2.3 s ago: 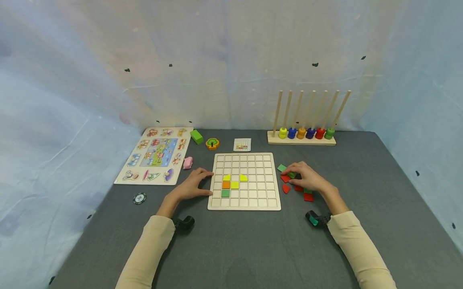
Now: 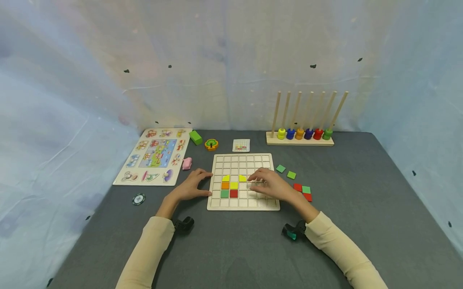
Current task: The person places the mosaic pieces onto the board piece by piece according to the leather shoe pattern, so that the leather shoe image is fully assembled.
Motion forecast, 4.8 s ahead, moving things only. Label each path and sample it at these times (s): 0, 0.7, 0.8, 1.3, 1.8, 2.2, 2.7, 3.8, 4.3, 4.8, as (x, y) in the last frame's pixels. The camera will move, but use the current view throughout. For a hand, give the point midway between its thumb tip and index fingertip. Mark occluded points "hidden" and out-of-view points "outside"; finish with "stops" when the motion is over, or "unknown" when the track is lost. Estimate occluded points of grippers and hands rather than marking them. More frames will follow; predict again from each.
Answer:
red square mosaic tile: (298, 187) (298, 187) (298, 187) (292, 183) (256, 187) (245, 193) stops
lime green square mosaic tile: (292, 175) (292, 175) (292, 175) (292, 175) (292, 175) (292, 175) (292, 175) (292, 175) (291, 174) (275, 179)
right hand: (247, 185) (288, 184) (290, 186) (286, 185) (252, 190) (241, 195) (242, 196) (280, 175) (287, 174) (271, 181)

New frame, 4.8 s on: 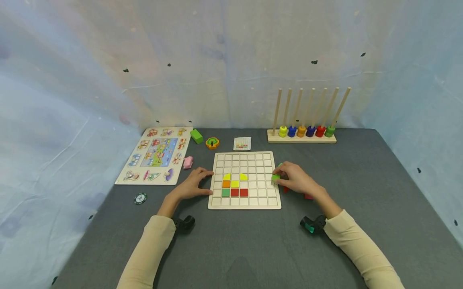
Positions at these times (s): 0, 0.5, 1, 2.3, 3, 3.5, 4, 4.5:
lime green square mosaic tile: (276, 178) (255, 192) stops
green square mosaic tile: (280, 165) (280, 165) (280, 165) (282, 166) (278, 168) (264, 184) (263, 193) (263, 193)
right hand: (272, 179) (251, 193) (251, 194) (277, 166) (274, 169) (261, 184) (260, 194) (260, 194)

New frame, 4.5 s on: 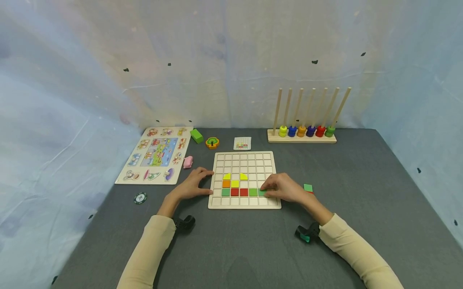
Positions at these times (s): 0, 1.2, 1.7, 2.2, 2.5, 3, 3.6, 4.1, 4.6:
green square mosaic tile: (308, 188) (308, 188) (308, 188) (307, 188) (308, 188) (296, 183) (248, 183) (243, 184) (243, 184)
right hand: (260, 193) (302, 186) (303, 191) (302, 192) (302, 191) (293, 183) (247, 179) (240, 183) (241, 184)

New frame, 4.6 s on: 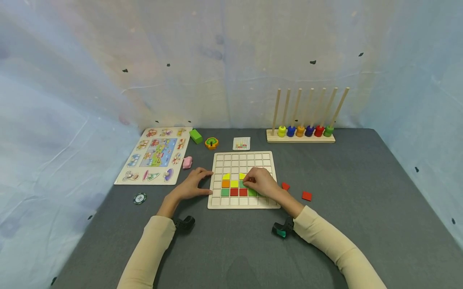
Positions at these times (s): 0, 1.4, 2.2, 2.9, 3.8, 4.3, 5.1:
red square mosaic tile: (307, 196) (306, 195) (282, 188) (255, 186) (252, 183) stops
right hand: (240, 184) (297, 196) (276, 189) (249, 188) (249, 186) (267, 178) (282, 188)

